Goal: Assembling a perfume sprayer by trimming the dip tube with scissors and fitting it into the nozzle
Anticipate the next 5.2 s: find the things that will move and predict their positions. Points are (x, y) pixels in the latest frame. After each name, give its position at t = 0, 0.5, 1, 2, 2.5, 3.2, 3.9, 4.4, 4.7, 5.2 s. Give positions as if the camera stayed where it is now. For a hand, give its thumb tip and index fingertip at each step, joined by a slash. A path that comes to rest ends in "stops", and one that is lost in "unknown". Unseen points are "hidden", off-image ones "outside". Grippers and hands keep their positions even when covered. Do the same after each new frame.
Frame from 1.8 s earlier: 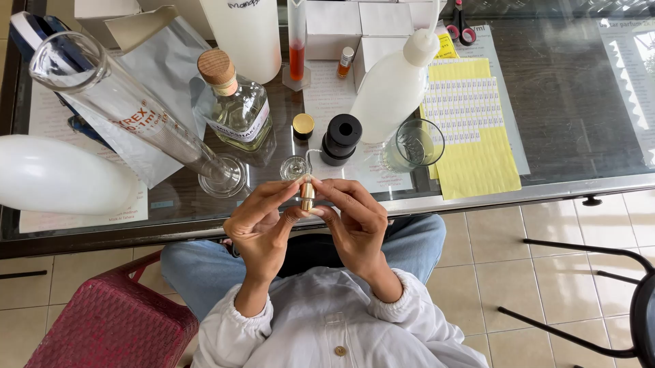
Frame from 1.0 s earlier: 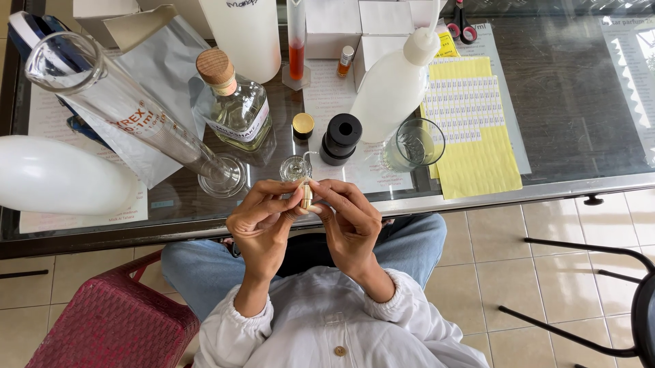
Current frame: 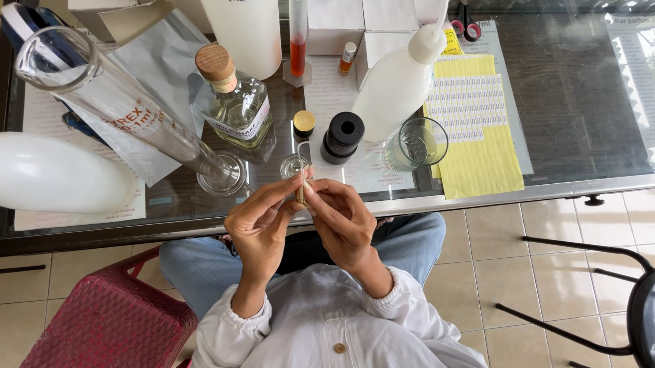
gold spray nozzle with dip tube: (302, 191) (298, 194) (297, 194) (320, 226) (320, 217) (295, 213) (279, 177) (297, 168) stops
left hand: (310, 198)/(305, 180) (307, 196)/(302, 181) (301, 199)/(296, 182) (291, 236)/(322, 208) (317, 218)/(320, 206) (301, 221)/(305, 207) (282, 179)/(288, 167) (302, 172)/(309, 164) (304, 169)/(309, 156) (300, 167)/(301, 151)
right hand: (312, 203)/(306, 189) (312, 203)/(305, 193) (309, 205)/(298, 198) (339, 230)/(346, 227) (330, 213)/(334, 226) (314, 234)/(324, 222) (343, 222)/(352, 208) (347, 217)/(354, 202) (363, 189)/(368, 178) (305, 162)/(294, 153)

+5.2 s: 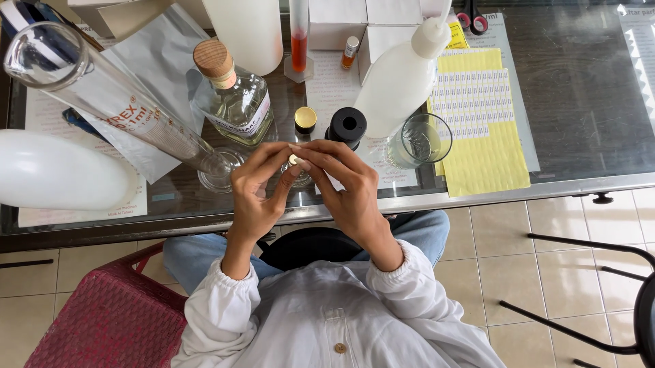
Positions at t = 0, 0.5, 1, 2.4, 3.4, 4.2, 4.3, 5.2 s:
black cylindrical crimping tool: (346, 129) (346, 129) (345, 132) (308, 151) (304, 154) (334, 126) (336, 126) (338, 132)
left hand: (300, 164)/(301, 147) (303, 167)/(306, 149) (307, 167)/(303, 152) (316, 188)/(281, 128) (310, 158)/(307, 152) (326, 182)/(292, 134) (322, 182)/(298, 147) (309, 168)/(303, 155)
right hand: (305, 159)/(293, 150) (305, 168)/(297, 162) (322, 140)/(329, 114) (283, 165)/(296, 120) (282, 167)/(287, 127) (336, 109)/(349, 82) (337, 109)/(347, 81) (329, 128)/(351, 94)

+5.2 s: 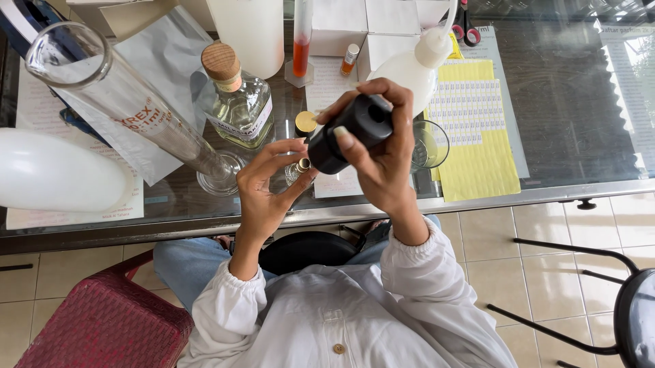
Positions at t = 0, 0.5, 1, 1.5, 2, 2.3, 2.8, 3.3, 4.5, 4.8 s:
gold spray nozzle with dip tube: (304, 165) (303, 165) (303, 165) (303, 165) (303, 166) (304, 165) (303, 166) (304, 167) (301, 144) (302, 147)
black cylindrical crimping tool: (348, 134) (314, 146) (350, 140) stops
left hand: (314, 169)/(308, 156) (314, 172)/(304, 165) (317, 169)/(309, 157) (319, 171)/(310, 158) (315, 171)/(311, 155) (313, 172)/(311, 155) (311, 172)/(307, 157) (311, 172)/(309, 160) (318, 187)/(295, 151) (318, 188)/(295, 151)
right hand: (341, 129)/(362, 97) (293, 151)/(312, 111) (332, 138)/(358, 113) (324, 148)/(357, 117) (312, 171)/(317, 151) (310, 169)/(310, 151) (312, 171)/(304, 151) (301, 168)/(297, 159) (306, 145)/(310, 137) (310, 144)/(325, 139)

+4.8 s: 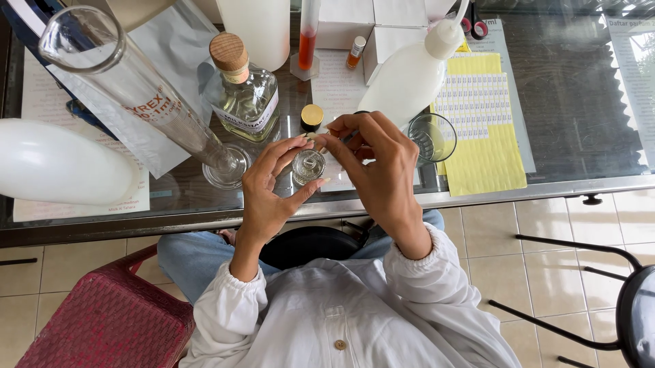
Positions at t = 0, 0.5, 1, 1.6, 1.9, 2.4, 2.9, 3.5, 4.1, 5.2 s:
gold spray nozzle with dip tube: (312, 138) (346, 173) (346, 178) (350, 177) (346, 180) (344, 182) (353, 180) (353, 218) (314, 198) (313, 184)
black and pink scissors: (472, 15) (472, 15) (472, 15) (472, 15) (472, 15) (472, 15) (472, 15) (472, 15) (472, 15) (448, 180)
left hand: (326, 181)/(304, 143) (326, 180)/(303, 140) (327, 181)/(302, 139) (328, 182)/(303, 140) (328, 182)/(303, 140) (329, 182)/(303, 139) (328, 180)/(303, 139) (342, 224)/(360, 210) (308, 200)/(314, 178) (295, 174)/(325, 162)
right hand: (320, 136)/(334, 130) (346, 180)/(358, 172) (347, 185)/(359, 180) (352, 182)/(362, 179) (347, 187)/(358, 184) (347, 186)/(357, 182) (358, 186)/(366, 183) (352, 227)/(381, 231) outside/(493, 1) unknown

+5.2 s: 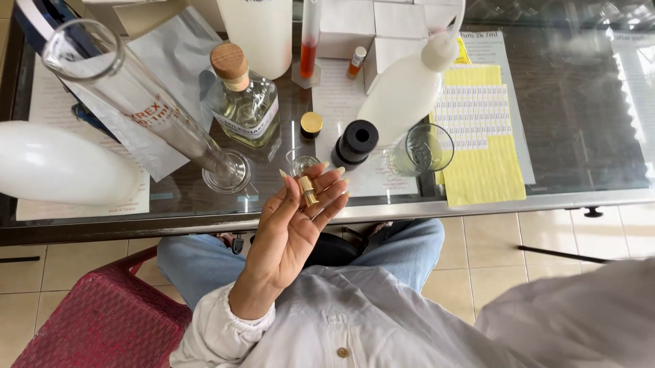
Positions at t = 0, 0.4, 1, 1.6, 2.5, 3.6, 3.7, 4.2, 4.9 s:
gold spray nozzle with dip tube: (308, 191) (320, 206) (275, 201) (279, 169) (307, 203) (319, 210) (322, 212) (311, 214) (313, 213)
black and pink scissors: (444, 192) (426, 291) (344, 206) (350, 202) (364, 305) (343, 228) (345, 229) (329, 230) (330, 225)
left hand: (291, 181)/(321, 169) (310, 193)/(328, 205) (254, 190)/(279, 194) (262, 155)/(286, 159) (291, 184)/(324, 199) (310, 193)/(337, 186) (314, 194)/(340, 187) (314, 192)/(337, 187) (308, 198)/(330, 193)

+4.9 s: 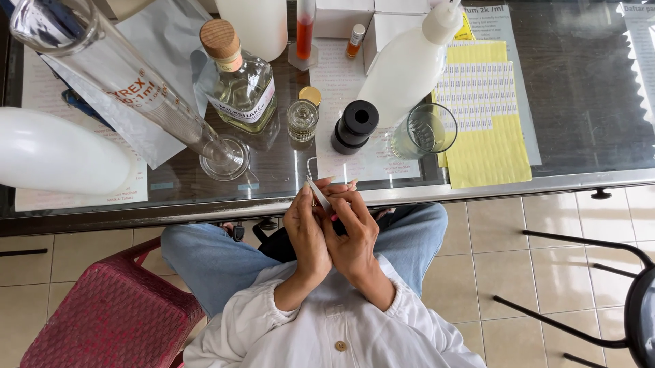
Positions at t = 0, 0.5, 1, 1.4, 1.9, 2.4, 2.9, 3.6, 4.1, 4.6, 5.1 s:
gold spray nozzle with dip tube: (314, 201) (314, 201) (320, 186) (307, 184) (289, 192) (279, 192) (293, 190) (370, 204) (349, 216) (347, 217) (339, 221)
black and pink scissors: (332, 214) (330, 212) (345, 208) (367, 211) (359, 201) (323, 176) (318, 168) (327, 170) stops
left hand: (308, 187)/(331, 182) (304, 189)/(325, 184) (311, 174)/(336, 162) (297, 177)/(317, 163) (282, 196)/(287, 178) (268, 197)/(277, 179) (294, 197)/(290, 180) (317, 235)/(303, 206) (347, 230)/(345, 232) (345, 232)/(342, 237) (349, 233)/(342, 222)
right hand: (322, 206)/(324, 207) (320, 204)/(322, 204) (327, 202)/(332, 190) (346, 208)/(345, 208) (351, 199)/(345, 176) (313, 181)/(303, 167) (319, 174)/(305, 164) (380, 190)/(390, 225) (354, 207)/(362, 240) (359, 210)/(362, 240) (351, 210)/(358, 230)

